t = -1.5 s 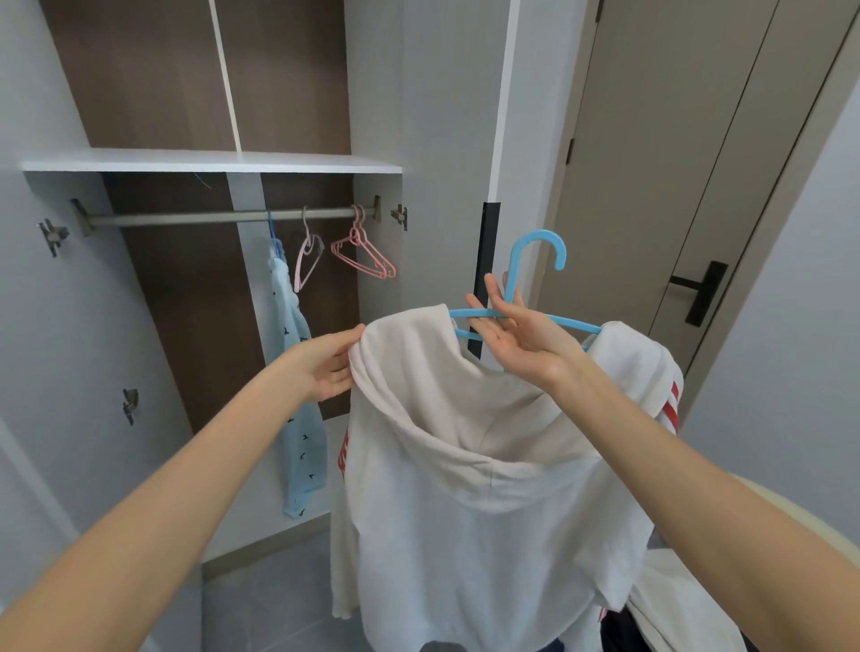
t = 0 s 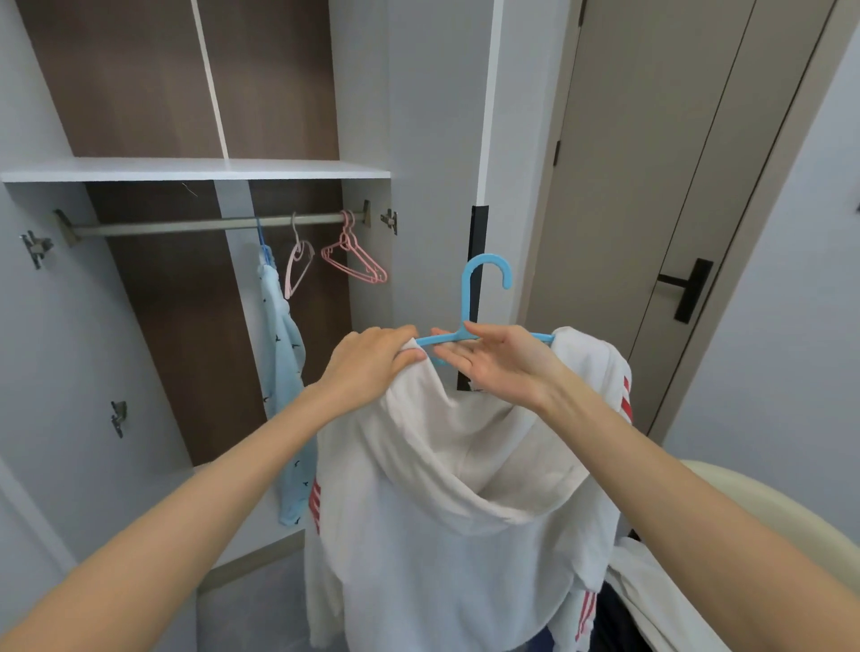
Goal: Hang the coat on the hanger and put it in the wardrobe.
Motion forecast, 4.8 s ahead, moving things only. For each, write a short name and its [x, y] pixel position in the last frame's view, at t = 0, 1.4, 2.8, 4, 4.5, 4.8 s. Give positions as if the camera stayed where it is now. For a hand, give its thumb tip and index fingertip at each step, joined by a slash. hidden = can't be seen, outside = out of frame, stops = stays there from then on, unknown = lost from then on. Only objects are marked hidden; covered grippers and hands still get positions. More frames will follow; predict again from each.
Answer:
white hoodie with red stripes: [464, 518] [436, 533] [403, 535] [395, 543] [396, 540] [388, 536]
light blue hanger: [466, 333] [419, 362] [397, 363] [386, 388] [382, 375] [379, 375]
left hand: [424, 347]/[408, 351] [427, 360]/[425, 378] [406, 357]/[405, 376] [395, 384]/[391, 406] [391, 371]/[388, 393] [389, 369]/[391, 385]
right hand: [456, 331]/[435, 327] [560, 371]/[572, 407] [502, 398]/[516, 399] [482, 354]/[489, 367] [491, 357]/[483, 359] [490, 383]/[491, 377]

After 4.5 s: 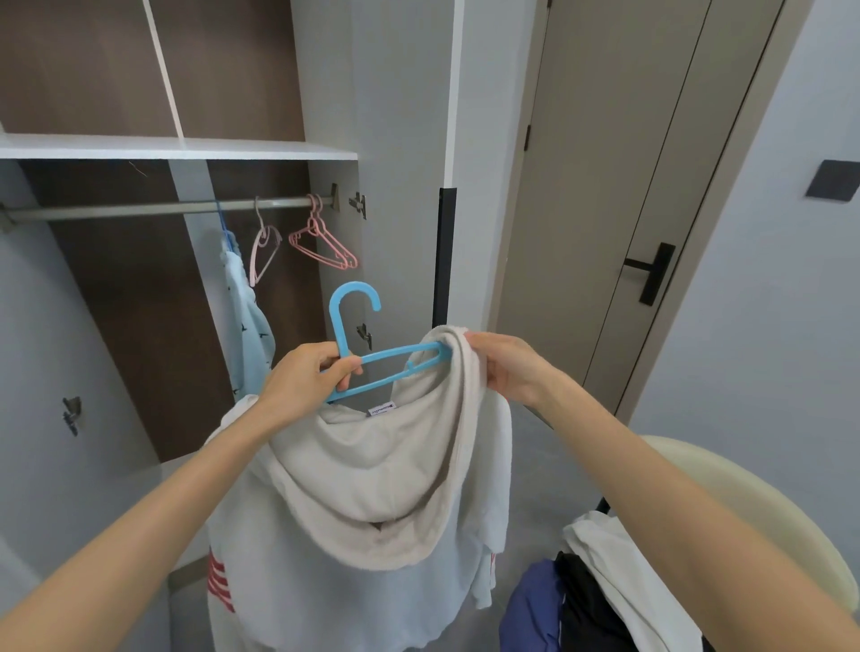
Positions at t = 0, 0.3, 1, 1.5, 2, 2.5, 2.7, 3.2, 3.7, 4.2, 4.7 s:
white hoodie with red stripes: [365, 524] [358, 521] [383, 496] [428, 479] [428, 460] [358, 438] [308, 429] [231, 404] [186, 372] [206, 352] [226, 358]
light blue hanger: [348, 360] [345, 360] [374, 333] [425, 323] [420, 299] [335, 287] [274, 286] [174, 259] [150, 230] [166, 223] [180, 235]
left hand: [357, 355]/[355, 377] [356, 354]/[359, 370] [379, 359]/[394, 347] [409, 339]/[423, 330] [338, 313]/[312, 301] [258, 286]/[241, 277] [207, 291]/[195, 282] [119, 289]/[120, 277] [155, 259]/[143, 255] [182, 262]/[172, 250] [198, 267]/[193, 262]
right hand: [459, 340]/[452, 342] [459, 365]/[460, 360] [406, 350]/[422, 376] [468, 342]/[472, 336] [472, 301]/[473, 303] [371, 296]/[366, 299] [293, 302]/[292, 311] [176, 272]/[179, 283] [137, 242]/[144, 250] [158, 240]/[162, 245] [182, 251]/[189, 249]

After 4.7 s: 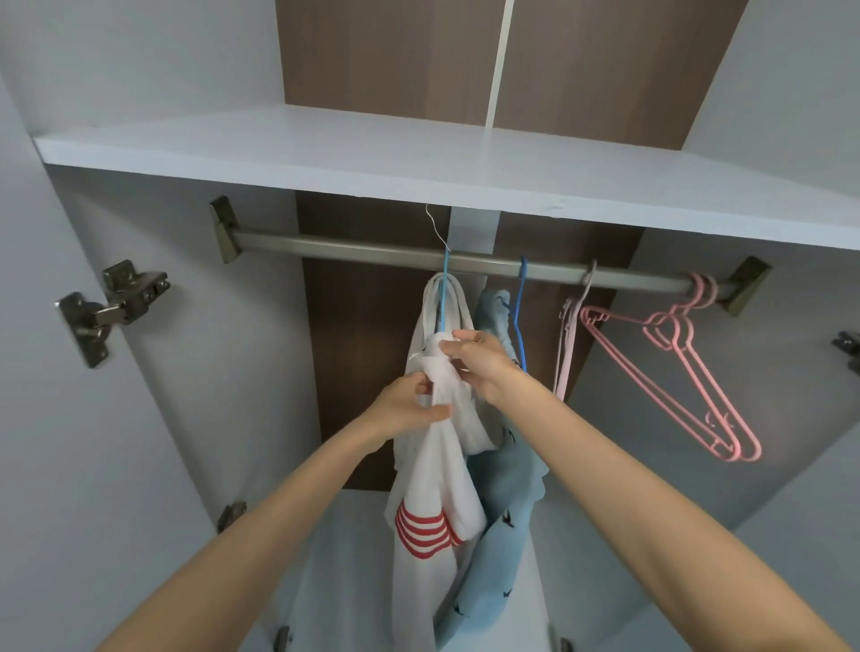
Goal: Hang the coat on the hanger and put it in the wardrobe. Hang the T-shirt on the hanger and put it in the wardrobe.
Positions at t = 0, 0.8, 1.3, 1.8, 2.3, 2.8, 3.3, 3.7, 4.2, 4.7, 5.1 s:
white hoodie with red stripes: [433, 477] [413, 460] [415, 474] stops
pale pink hanger: [568, 339] [575, 345] [595, 338] [653, 422] outside hidden hidden hidden hidden hidden hidden
left hand: [458, 404]/[451, 378] [453, 360]/[439, 310] [455, 366]/[444, 320] [502, 418]/[499, 373] outside unknown
right hand: [439, 345]/[447, 336] [577, 374]/[581, 357] [626, 357]/[620, 336] [708, 477]/[679, 453] outside unknown

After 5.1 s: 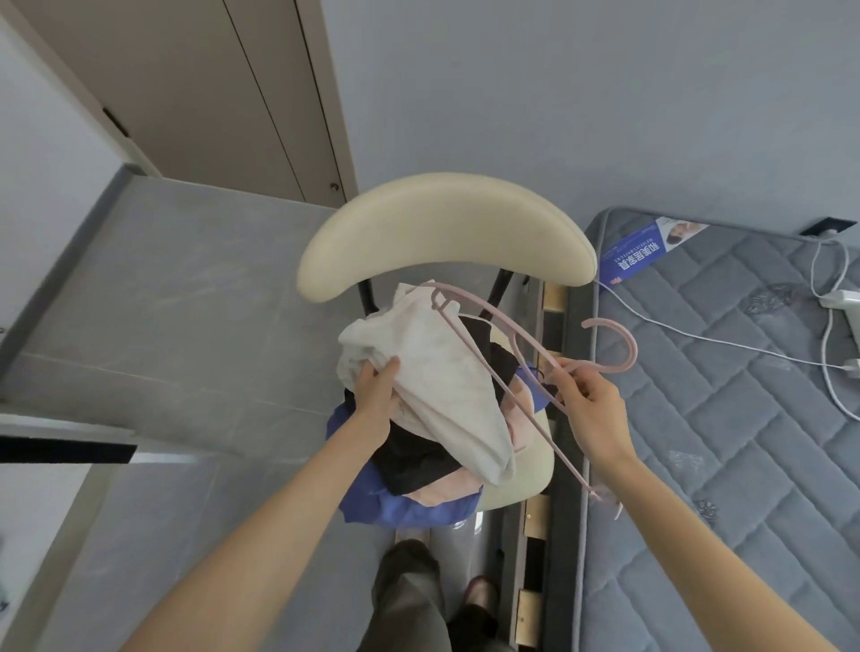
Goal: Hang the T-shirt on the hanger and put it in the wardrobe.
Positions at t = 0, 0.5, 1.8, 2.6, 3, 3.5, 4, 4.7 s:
pale pink hanger: [535, 370] [727, 477] hidden hidden hidden hidden hidden hidden
white printed T-shirt: [433, 376] [477, 385] [406, 647] outside outside outside hidden outside
left hand: [398, 359]/[389, 347] [573, 340]/[570, 315] unknown
right hand: [555, 367]/[541, 373] [723, 486]/[731, 452] unknown

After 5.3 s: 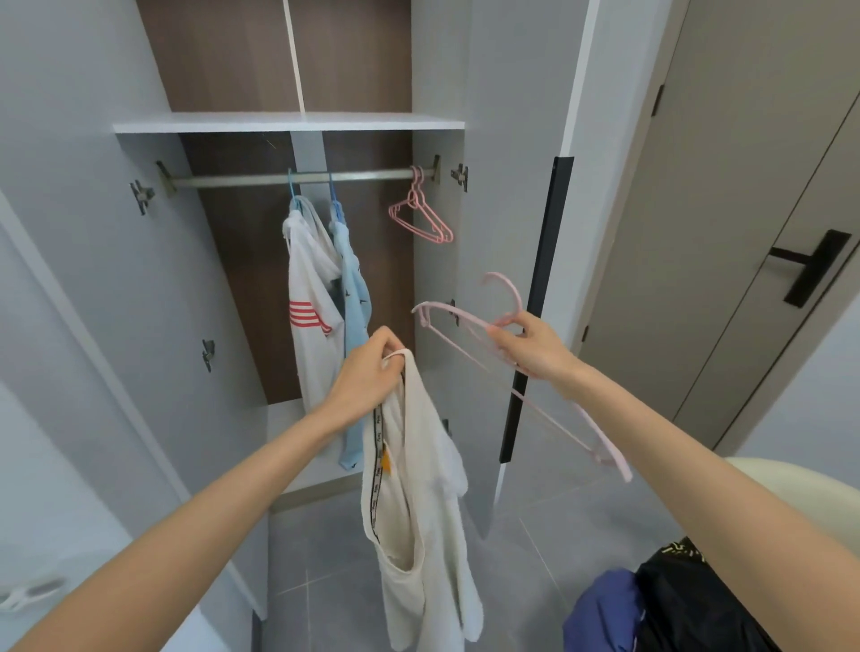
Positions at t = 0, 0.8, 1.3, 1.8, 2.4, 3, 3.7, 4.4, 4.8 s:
pale pink hanger: [500, 350] [517, 414] [509, 396] [523, 380] [576, 354] [586, 359] [560, 354] [504, 280] [463, 264]
white printed T-shirt: [417, 497] [387, 489] [413, 476] [442, 470] [462, 379] [476, 407] [455, 422] [431, 419] [411, 419]
left hand: [403, 350]/[403, 353] [418, 356]/[417, 363] [399, 339]/[398, 344] [498, 316]/[502, 324] [397, 260]/[357, 248] [385, 286]/[390, 293] [492, 290]/[503, 272] [463, 256]/[465, 260] [418, 247]/[424, 248]
right hand: [488, 326]/[490, 329] [521, 383]/[513, 409] [514, 367]/[502, 392] [516, 342]/[503, 370] [580, 317]/[566, 344] [598, 324]/[587, 349] [558, 327]/[552, 354] [513, 364]/[514, 373] [473, 410]/[481, 412]

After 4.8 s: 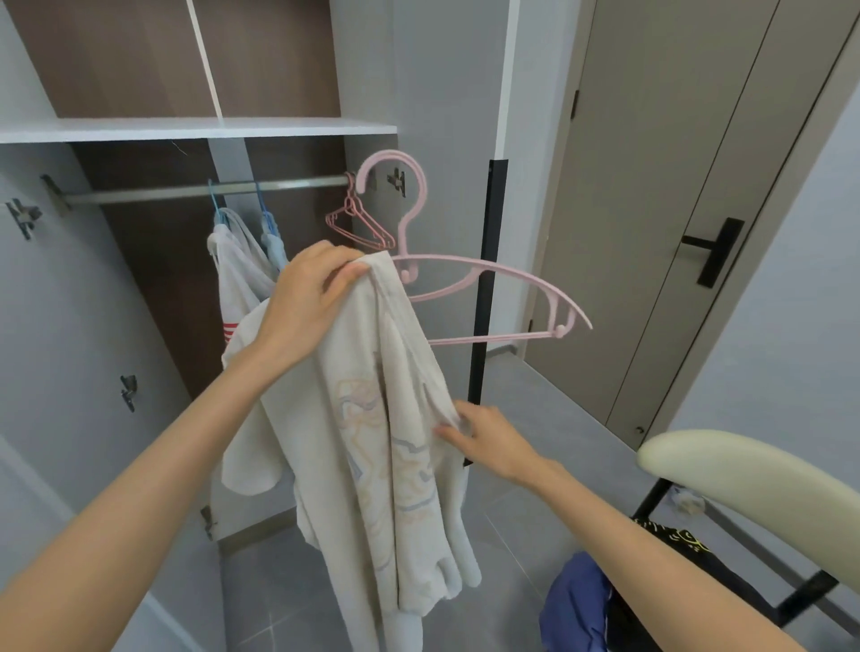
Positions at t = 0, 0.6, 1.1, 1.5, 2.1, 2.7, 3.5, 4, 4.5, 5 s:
pale pink hanger: [410, 276] [385, 350] [424, 340] [439, 353] [445, 364] [486, 374] [497, 358] [479, 365] [467, 353] [450, 360]
white printed T-shirt: [370, 444] [379, 468] [433, 467] [442, 494] [450, 497] [476, 493] [491, 494] [462, 498] [447, 498] [436, 494]
left hand: [360, 261]/[367, 261] [341, 341]/[344, 334] [384, 342]/[386, 334] [397, 347]/[397, 337] [405, 357]/[408, 346] [446, 367]/[453, 358] [430, 361]/[430, 339] [446, 359]/[442, 380] [437, 350]/[430, 371] [426, 348]/[415, 369]
right hand: [434, 425]/[442, 425] [532, 378]/[532, 389] [496, 355]/[504, 321] [523, 370]/[526, 369] [579, 400]/[563, 374] [515, 370]/[508, 377] [519, 343]/[524, 362] [537, 382]/[533, 357] [520, 376]/[516, 375] [519, 373]/[526, 370]

